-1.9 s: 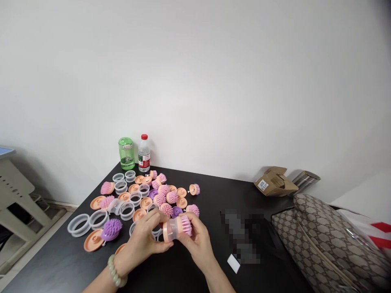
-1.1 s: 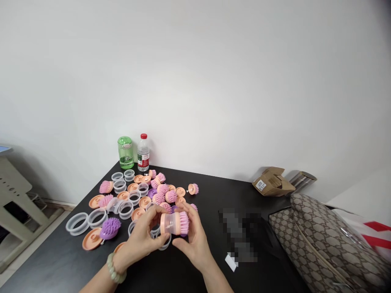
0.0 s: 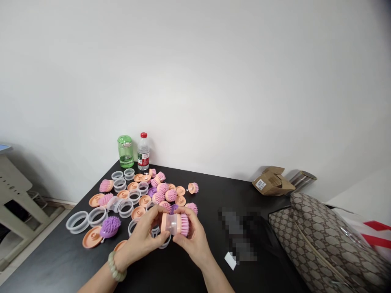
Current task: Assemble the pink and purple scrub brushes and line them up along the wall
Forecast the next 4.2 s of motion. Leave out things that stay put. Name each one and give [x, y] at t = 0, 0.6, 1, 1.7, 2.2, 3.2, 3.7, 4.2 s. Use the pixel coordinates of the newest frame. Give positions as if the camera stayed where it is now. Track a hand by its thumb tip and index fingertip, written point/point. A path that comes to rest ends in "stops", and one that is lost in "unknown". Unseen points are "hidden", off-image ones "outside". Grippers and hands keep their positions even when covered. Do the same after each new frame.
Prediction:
pink brush head: [183, 225] [177, 235] [186, 233] [198, 241] [191, 233] hidden hidden hidden
clear plastic brush body: [172, 224] [164, 233] [157, 220] [164, 218] [165, 223] [168, 229] [166, 235] [166, 232]
peach brush lid: [164, 224] [154, 222] [148, 220] [163, 219] [172, 227] [175, 230] [174, 234] [173, 239]
left hand: [171, 229]/[170, 217] [164, 217]/[163, 228] [150, 207]/[156, 216] [169, 228]/[168, 210] [170, 236]/[170, 211] [176, 238]/[171, 222] [172, 251]/[172, 226] [171, 237]/[170, 230]
right hand: [173, 239]/[177, 211] [164, 247]/[169, 224] [183, 232]/[181, 226] [199, 253]/[192, 240] [189, 232]/[186, 216] [171, 242]/[174, 219] [175, 246]/[171, 219] [175, 241]/[172, 230]

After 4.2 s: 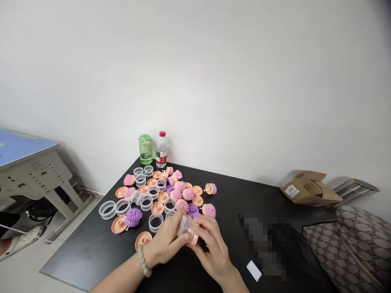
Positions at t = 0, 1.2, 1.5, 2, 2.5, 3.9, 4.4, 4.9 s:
clear plastic brush body: [185, 229] [187, 260] [186, 254] stops
peach brush lid: [194, 237] [200, 241] [199, 236] [199, 243] stops
left hand: [191, 234]/[189, 227] [193, 289]/[195, 254] [188, 271]/[195, 247] [198, 262]/[193, 236] [196, 247]/[191, 232] [169, 211]/[175, 218] [175, 209]/[178, 206] [196, 252]/[192, 224]
right hand: [194, 239]/[192, 228] [202, 249]/[203, 252] [203, 236]/[205, 243] [205, 224]/[205, 232] [211, 216]/[209, 211] [221, 213]/[218, 222] [215, 218]/[215, 219] [204, 233]/[204, 221]

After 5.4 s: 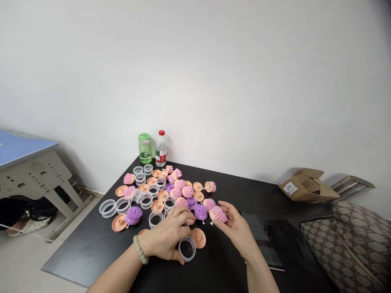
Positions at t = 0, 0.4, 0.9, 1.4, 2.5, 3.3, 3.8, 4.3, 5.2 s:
pink brush head: [218, 216] [226, 217] [213, 224] [206, 225] [199, 230] [205, 227] [205, 228] [205, 229] [203, 220]
clear plastic brush body: [187, 248] [191, 234] [188, 228] [190, 229] [186, 230] [191, 224] [192, 226] [192, 225] [191, 219]
left hand: [189, 266]/[193, 241] [188, 246]/[196, 223] [194, 242]/[192, 221] [198, 247]/[196, 220] [197, 251]/[191, 226] [190, 241]/[190, 213] [192, 238]/[191, 217] [192, 237]/[190, 218] [194, 232]/[190, 212]
right hand: [214, 216]/[217, 202] [227, 221]/[224, 202] [210, 231]/[213, 209] [204, 236]/[207, 213] [195, 242]/[197, 218] [198, 235]/[201, 215] [199, 237]/[200, 220] [200, 236]/[200, 219] [199, 228]/[204, 204]

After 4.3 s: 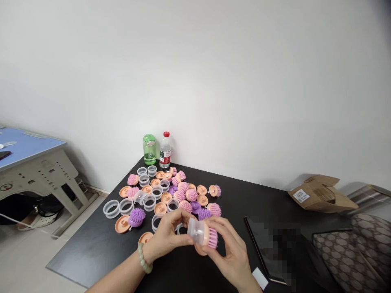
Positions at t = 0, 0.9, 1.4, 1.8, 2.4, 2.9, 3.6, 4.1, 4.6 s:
pink brush head: [210, 236] [208, 226] [209, 228] [204, 230] [179, 215] [185, 221] [185, 225] stops
clear plastic brush body: [196, 230] [195, 225] [196, 227] [191, 227] [192, 220] [197, 227] stops
peach brush lid: [200, 249] [200, 249] [200, 249] [200, 249] [202, 245] [208, 234] [206, 232] stops
left hand: [196, 244]/[194, 223] [198, 239]/[194, 217] [199, 241]/[195, 219] [200, 243]/[200, 218] [191, 227]/[184, 205] [198, 239]/[190, 214] [200, 241]/[190, 217] [198, 243]/[188, 218] [199, 250]/[189, 219]
right hand: [204, 243]/[205, 225] [204, 235]/[209, 209] [204, 237]/[208, 210] [201, 236]/[205, 212] [206, 255]/[200, 237] [208, 243]/[199, 223] [201, 243]/[202, 224] [198, 242]/[201, 218] [202, 242]/[200, 221]

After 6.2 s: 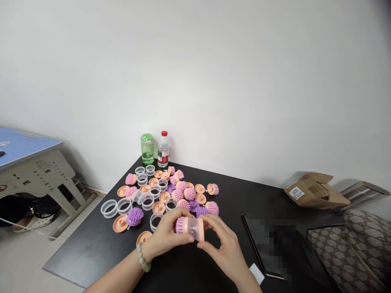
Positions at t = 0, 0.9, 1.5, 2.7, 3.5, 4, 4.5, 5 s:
pink brush head: [182, 225] [180, 227] [185, 225] [186, 223] [251, 183] [258, 182] [267, 180] [267, 180]
clear plastic brush body: [193, 228] [191, 232] [197, 231] [197, 224] [248, 189] [256, 187] [265, 184] [265, 184]
peach brush lid: [201, 230] [200, 234] [204, 233] [204, 224] [246, 192] [254, 190] [264, 187] [264, 187]
left hand: [196, 240]/[193, 222] [193, 231]/[193, 225] [191, 233]/[200, 229] [195, 237]/[189, 218] [187, 225]/[187, 206] unknown
right hand: [199, 242]/[198, 219] [204, 235]/[195, 221] [200, 229]/[198, 237] [199, 230]/[198, 215] [244, 186]/[248, 185] unknown

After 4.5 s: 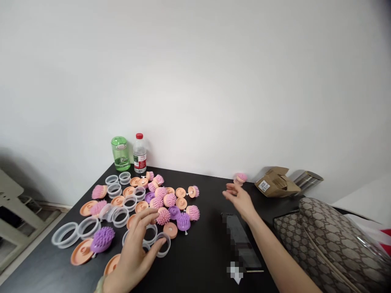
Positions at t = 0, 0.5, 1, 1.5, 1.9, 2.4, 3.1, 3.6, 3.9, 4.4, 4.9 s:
purple brush head: [183, 221] [180, 223] [188, 236] [193, 241] [184, 250] [183, 249] [182, 260] [183, 257] [185, 254] [189, 249] [186, 249]
clear plastic brush body: [161, 245] [161, 245] [165, 245] [173, 248] [169, 250] [168, 246] [168, 249] [169, 249] [170, 251] [174, 243] [173, 244]
left hand: [160, 234]/[160, 215] [164, 232]/[159, 222] [163, 257]/[171, 239] [176, 266]/[175, 240] [178, 264]/[178, 239] [179, 261]/[176, 236] [177, 257]/[175, 242] [173, 262]/[178, 240] [174, 279]/[181, 239] [168, 275]/[173, 218] [166, 260]/[175, 226]
right hand: [224, 188]/[225, 185] [185, 233]/[175, 215] [188, 246]/[185, 229] [187, 260]/[195, 229] [178, 273]/[185, 238] [177, 266]/[182, 228] [176, 266]/[176, 246] [176, 274]/[180, 240] [176, 268]/[181, 240] [181, 261]/[185, 235] [179, 261]/[184, 236]

